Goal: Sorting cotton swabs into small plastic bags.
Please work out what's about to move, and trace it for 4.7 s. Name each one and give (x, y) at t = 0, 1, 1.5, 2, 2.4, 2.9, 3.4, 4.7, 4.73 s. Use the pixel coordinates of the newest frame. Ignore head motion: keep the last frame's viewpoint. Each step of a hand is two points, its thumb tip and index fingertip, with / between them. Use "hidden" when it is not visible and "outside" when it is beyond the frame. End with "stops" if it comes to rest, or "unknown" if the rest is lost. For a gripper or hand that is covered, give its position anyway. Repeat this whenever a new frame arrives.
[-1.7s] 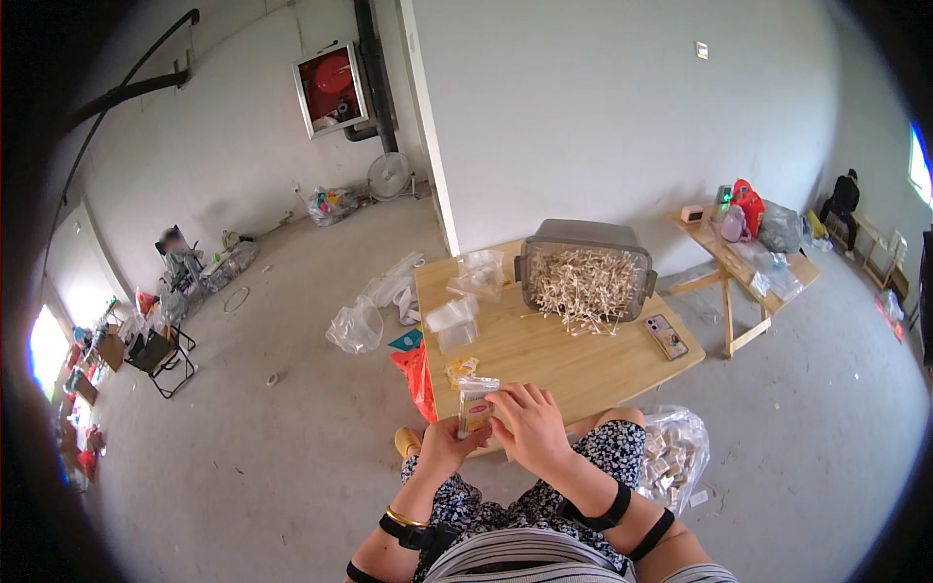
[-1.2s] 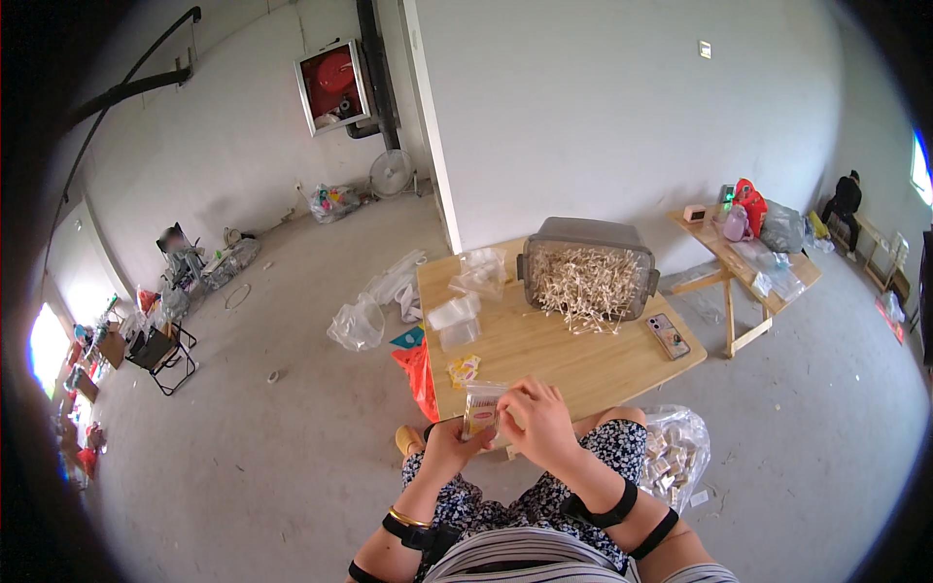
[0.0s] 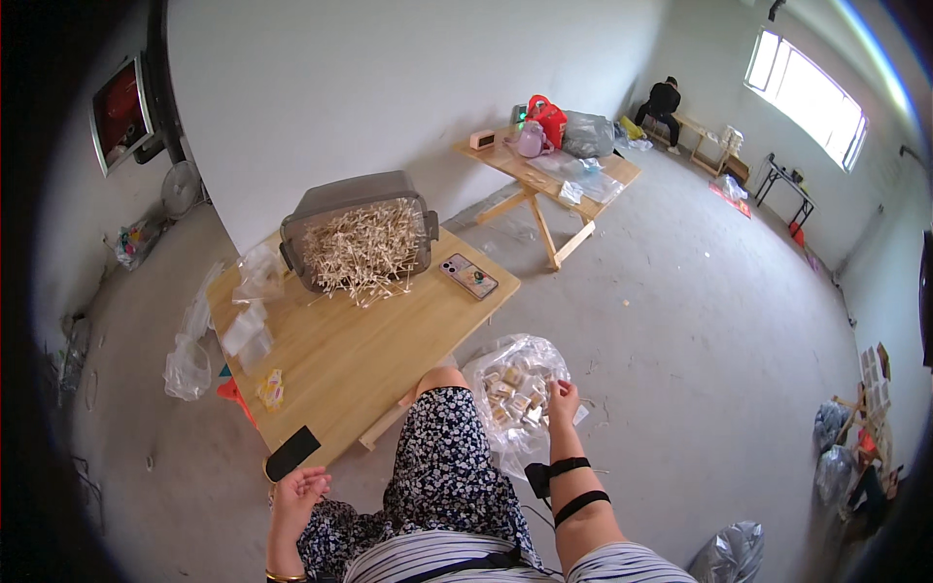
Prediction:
large clear plastic sack of packed swab bags: (518, 399) (517, 395) (514, 393) (512, 384) (517, 373) (519, 383) stops
left hand: (322, 479)/(322, 471) (350, 425)/(348, 421) (349, 433)/(339, 429) (350, 435)/(339, 432) (356, 431)/(346, 428) (365, 424)/(355, 424) (307, 423)/(306, 424) (318, 435)/(302, 406) (322, 445)/(307, 416)
right hand: (553, 379)/(556, 383) (510, 473)/(517, 470) (480, 460)/(483, 454) (482, 430)/(477, 429) (465, 410)/(465, 404) (501, 450)/(508, 443) (485, 347)/(482, 346) (321, 397)/(324, 405) (317, 401)/(321, 409)

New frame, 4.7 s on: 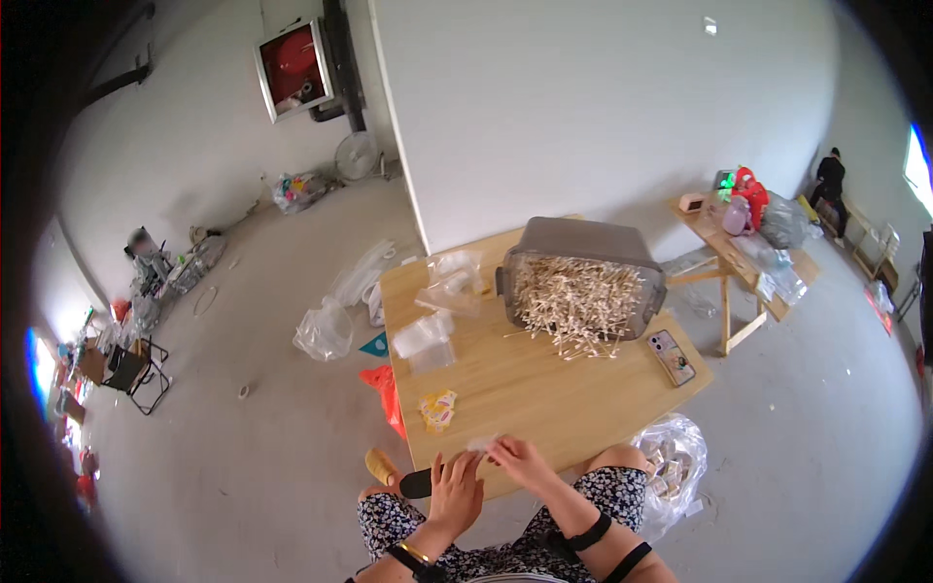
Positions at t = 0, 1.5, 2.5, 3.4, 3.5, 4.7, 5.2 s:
small empty clear plastic bag: (483, 445) (489, 501) (457, 538) (394, 497) (394, 497) (408, 487) (408, 487)
left hand: (481, 484)/(480, 455) (454, 511)/(442, 514) (482, 547)/(457, 492) (411, 502)/(394, 478) (412, 502)/(395, 478) (508, 470)/(499, 440) (503, 475)/(496, 446)
right hand: (493, 442)/(490, 448) (478, 509)/(493, 505) (476, 524)/(482, 523) (495, 511)/(495, 514) (496, 510)/(496, 514) (561, 412)/(565, 410) (560, 335)/(553, 316)

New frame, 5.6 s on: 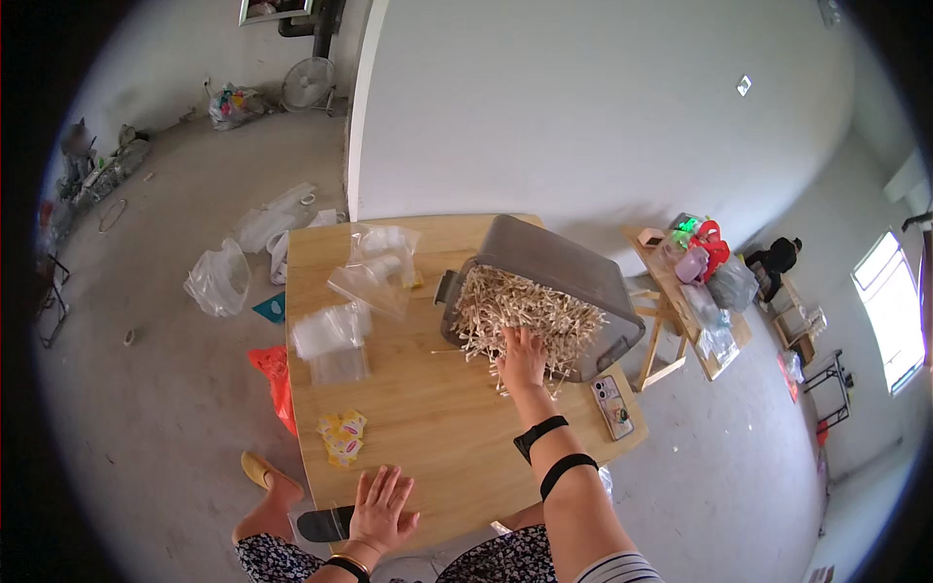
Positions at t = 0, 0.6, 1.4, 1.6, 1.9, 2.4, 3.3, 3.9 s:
handful of wooden cotton swabs: hidden (483, 386) (457, 405) (451, 409) (447, 413) (447, 424) (426, 449) (425, 456)
right hand: (504, 359)/(506, 330) (474, 396)/(482, 375) (450, 446)/(475, 423) (457, 435)/(476, 406) (463, 409)/(441, 374) (465, 424)/(453, 404) (417, 426)/(421, 410) (447, 468)/(452, 429)

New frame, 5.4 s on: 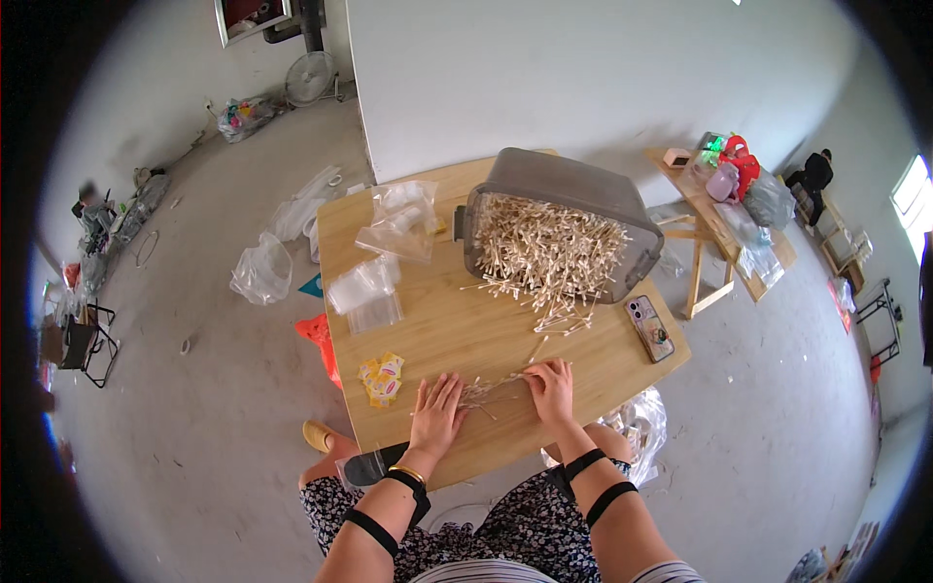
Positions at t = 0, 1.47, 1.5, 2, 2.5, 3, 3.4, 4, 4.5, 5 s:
handful of wooden cotton swabs: (477, 394) (455, 401) (455, 401) (457, 395) (461, 397) (465, 412) (457, 414) (458, 410) (469, 409) (452, 414)
left hand: (465, 411)/(462, 381) (431, 433)/(416, 393) (431, 434)/(416, 393) (448, 426)/(436, 374) (469, 418)/(463, 380) (481, 434)/(481, 402) (446, 445)/(429, 398) (470, 430)/(452, 383) (467, 426)/(454, 386) (464, 429)/(454, 395)
right hand: (529, 378)/(527, 372) (501, 408)/(501, 386) (503, 407)/(503, 387) (503, 402)/(504, 389) (512, 395)/(512, 388) (472, 382)/(471, 381) (495, 404)/(498, 401) (470, 400)/(474, 396) (494, 383)/(491, 379) (457, 392)/(451, 382)

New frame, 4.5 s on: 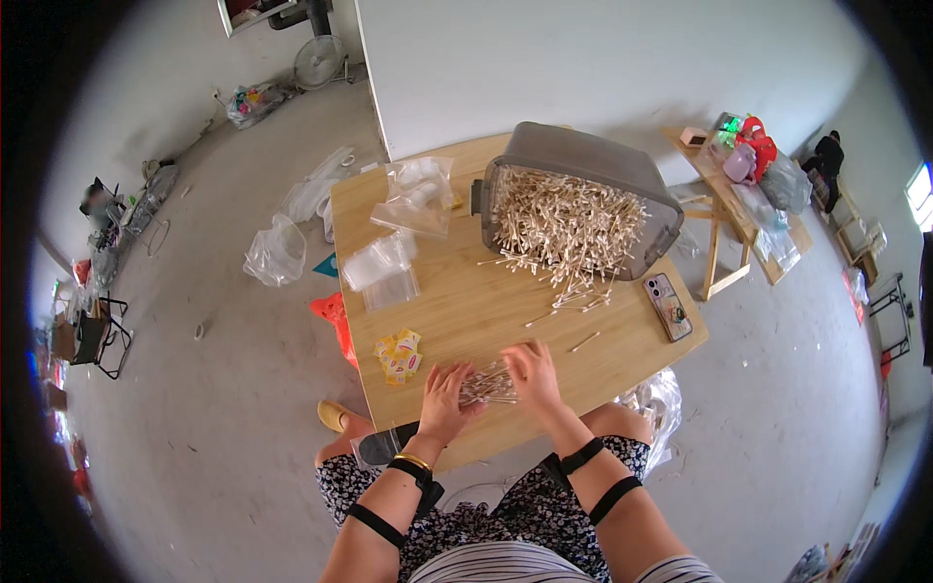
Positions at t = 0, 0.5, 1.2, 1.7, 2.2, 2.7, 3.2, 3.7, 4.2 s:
handful of wooden cotton swabs: (485, 386) (468, 391) (474, 388) (477, 375) (463, 384) (467, 368) (469, 374) (465, 365) (466, 376)
left hand: (483, 404)/(471, 363) (480, 407)/(470, 372) (484, 407)/(465, 366) (484, 394)/(467, 353) (477, 403)/(466, 363) (487, 392)/(455, 347) (493, 406)/(461, 358) (490, 391)/(459, 343) (491, 412)/(465, 360)
right hand: (511, 360)/(508, 356) (474, 369)/(468, 359) (524, 364)/(523, 352) (518, 369)/(520, 356) (475, 368)/(473, 353) (525, 364)/(536, 341) stops

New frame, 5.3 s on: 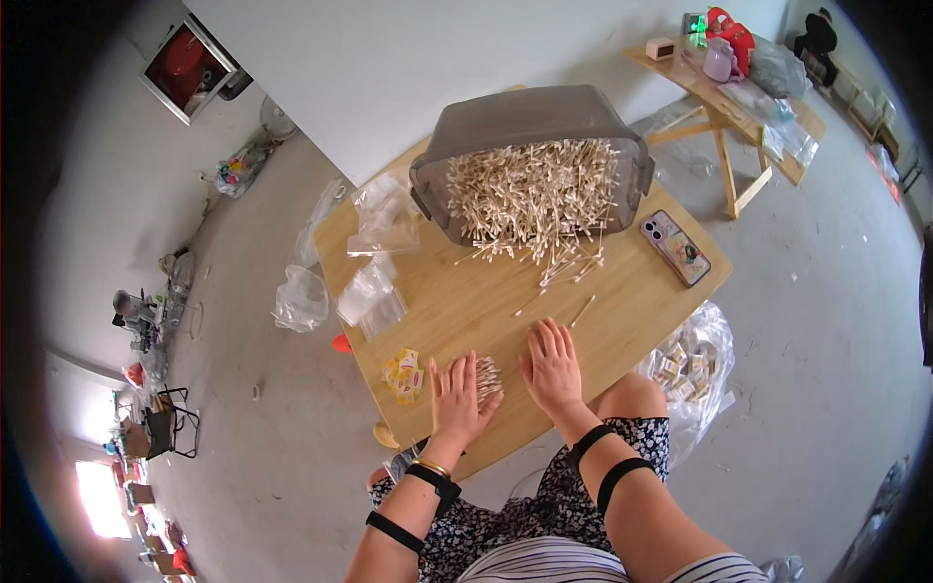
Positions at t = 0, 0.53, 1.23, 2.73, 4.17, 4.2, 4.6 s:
handful of wooden cotton swabs: (478, 379) (469, 362) (468, 369) (471, 376) (472, 377) (471, 377) (456, 374)
left hand: (501, 395)/(464, 353) (504, 386)/(468, 343) (496, 396)/(461, 352) (510, 418)/(474, 378) (509, 415)/(474, 376) unknown

